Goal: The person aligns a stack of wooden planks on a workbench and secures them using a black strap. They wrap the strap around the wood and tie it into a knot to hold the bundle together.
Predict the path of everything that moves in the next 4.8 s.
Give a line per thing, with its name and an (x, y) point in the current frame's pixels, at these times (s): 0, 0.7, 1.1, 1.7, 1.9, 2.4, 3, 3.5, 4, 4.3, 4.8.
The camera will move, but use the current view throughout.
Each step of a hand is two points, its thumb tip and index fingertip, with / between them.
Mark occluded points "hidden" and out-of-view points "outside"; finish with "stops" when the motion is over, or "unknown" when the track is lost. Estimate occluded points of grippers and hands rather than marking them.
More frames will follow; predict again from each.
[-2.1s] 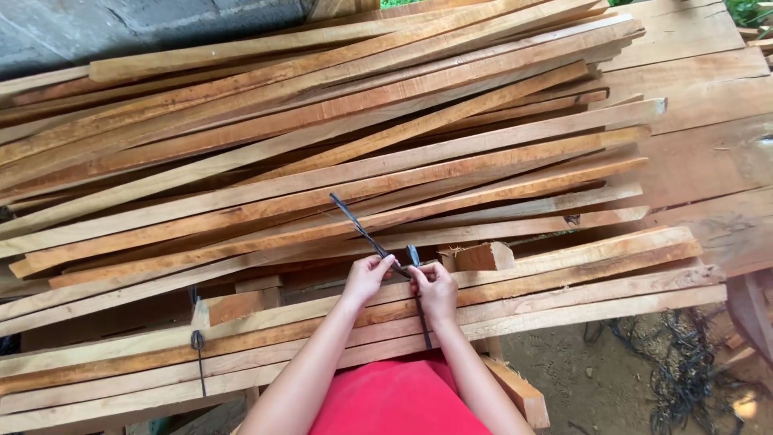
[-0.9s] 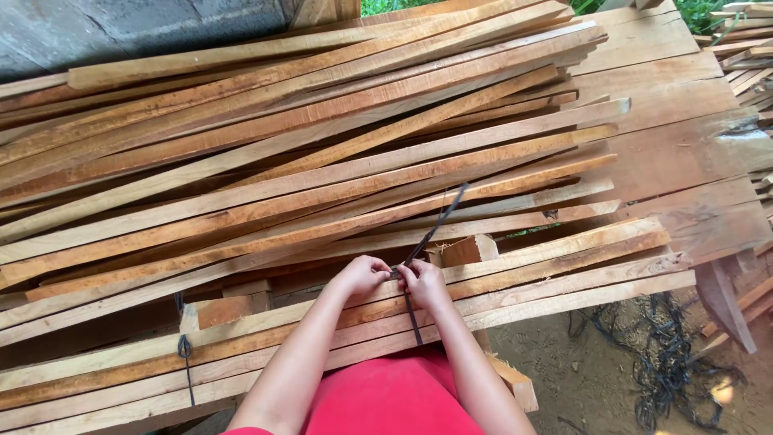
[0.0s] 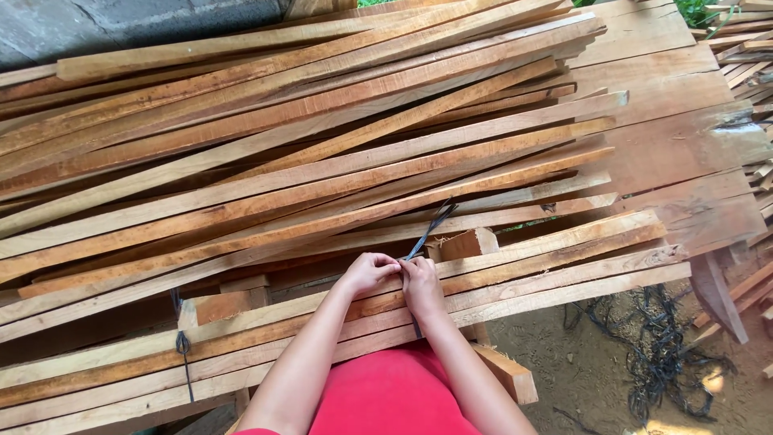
left hand: (397, 270)/(399, 266) (396, 271)/(397, 267) (398, 272)/(398, 264) (400, 261)/(400, 262) (399, 265)/(398, 260) (402, 258)/(402, 268) (401, 247)/(403, 263) (393, 247)/(399, 259) (407, 249)/(403, 261) (409, 258)/(408, 262) (401, 255)/(406, 263)
right hand: (404, 270)/(399, 264) (395, 277)/(404, 285) (404, 275)/(406, 274) (405, 272)/(406, 273) (406, 271)/(406, 272) (408, 270)/(416, 277) (404, 269)/(413, 277) (399, 285)/(404, 297) (402, 284)/(406, 295) (389, 284)/(403, 296) (399, 277)/(403, 289)

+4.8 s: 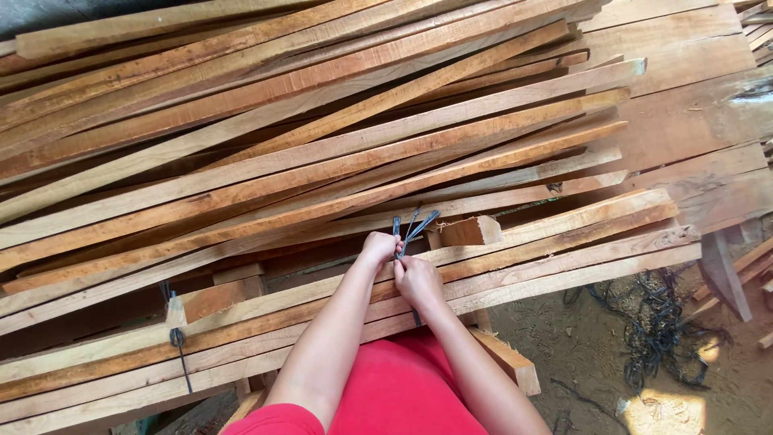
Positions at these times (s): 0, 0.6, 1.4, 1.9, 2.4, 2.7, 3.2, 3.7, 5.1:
bundle of wooden planks: (338, 314) (338, 314) (338, 314) (338, 314) (338, 314) (338, 314) (338, 314) (338, 314) (321, 329)
black strap: (400, 254) (398, 259) (400, 261) (398, 257) (398, 258) (400, 260) (399, 260) (396, 267) (405, 271)
left hand: (398, 237)/(403, 245) (398, 230)/(404, 239) (399, 232)/(404, 240) (397, 237)/(402, 244) (394, 237)/(400, 245) (394, 237)/(400, 245) (393, 235)/(399, 243) (392, 238)/(394, 243) (349, 356)/(328, 304)
right hand: (397, 263)/(400, 274) (396, 272)/(398, 278) (402, 271)/(403, 267) (400, 261)/(403, 257) (398, 266)/(405, 260) (410, 262)/(421, 259) (401, 265)/(409, 265) (408, 258)/(410, 254) (334, 294)/(350, 278)

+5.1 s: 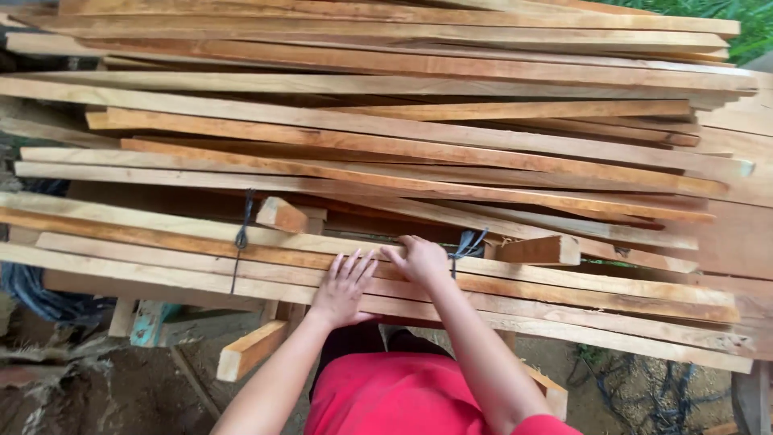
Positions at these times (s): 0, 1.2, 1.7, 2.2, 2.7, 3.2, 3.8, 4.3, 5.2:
bundle of wooden planks: (368, 275) (346, 276) (334, 288) (347, 260) (344, 258) (352, 258) (358, 259) (354, 259) (346, 260)
black strap: (457, 256) (457, 256) (471, 282) (474, 293) (463, 287) (467, 289) (499, 287) (462, 288) (485, 289)
left hand: (372, 318)/(376, 262) (366, 318)/(360, 274) (349, 334)/(353, 319) (361, 283)/(363, 268) (377, 276)/(359, 232) (368, 285)/(371, 238) stops
right hand: (388, 252)/(403, 247) (365, 262)/(392, 258) (373, 304)/(394, 268) (390, 291)/(402, 248) (385, 288)/(391, 246) (389, 285)/(394, 244) (410, 264)/(428, 251) (447, 242)/(444, 243) (389, 259)/(393, 247)

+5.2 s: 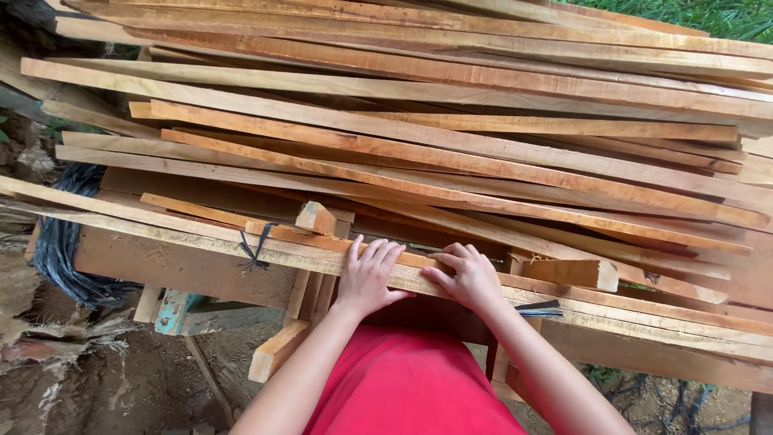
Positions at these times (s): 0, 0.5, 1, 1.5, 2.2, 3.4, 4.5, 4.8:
bundle of wooden planks: (382, 267) (384, 268) (389, 265) (390, 264) (389, 266) (388, 270) (389, 280) (388, 287)
black strap: (523, 309) (520, 311) (519, 309) (516, 309) (520, 311) (530, 304) (514, 296) (485, 321)
left hand: (404, 295)/(403, 247) (408, 296)/(408, 250) (318, 238)/(289, 228) (309, 235)/(273, 231) (367, 298)/(369, 287) (333, 283)/(363, 284) (327, 297)/(354, 282) (320, 295)/(351, 286)
right hand: (426, 271)/(430, 258) (426, 264)/(428, 261) (427, 262)/(432, 256) (423, 264)/(432, 257) (432, 304)/(444, 258) (439, 305)/(451, 264) (439, 304)/(454, 268) (458, 315)/(475, 278)

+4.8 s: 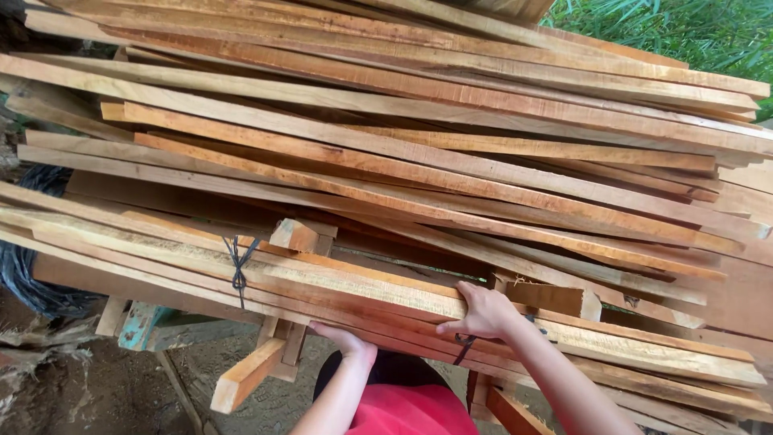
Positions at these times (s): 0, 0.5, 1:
bundle of wooden planks: (372, 302) (383, 304) (497, 379)
black strap: (469, 341) (483, 352) outside
left hand: (302, 310)/(335, 300) (317, 313)/(351, 291) (429, 409)/(466, 339)
right hand: (441, 334)/(460, 295) (458, 342)/(469, 302) outside/(713, 413)

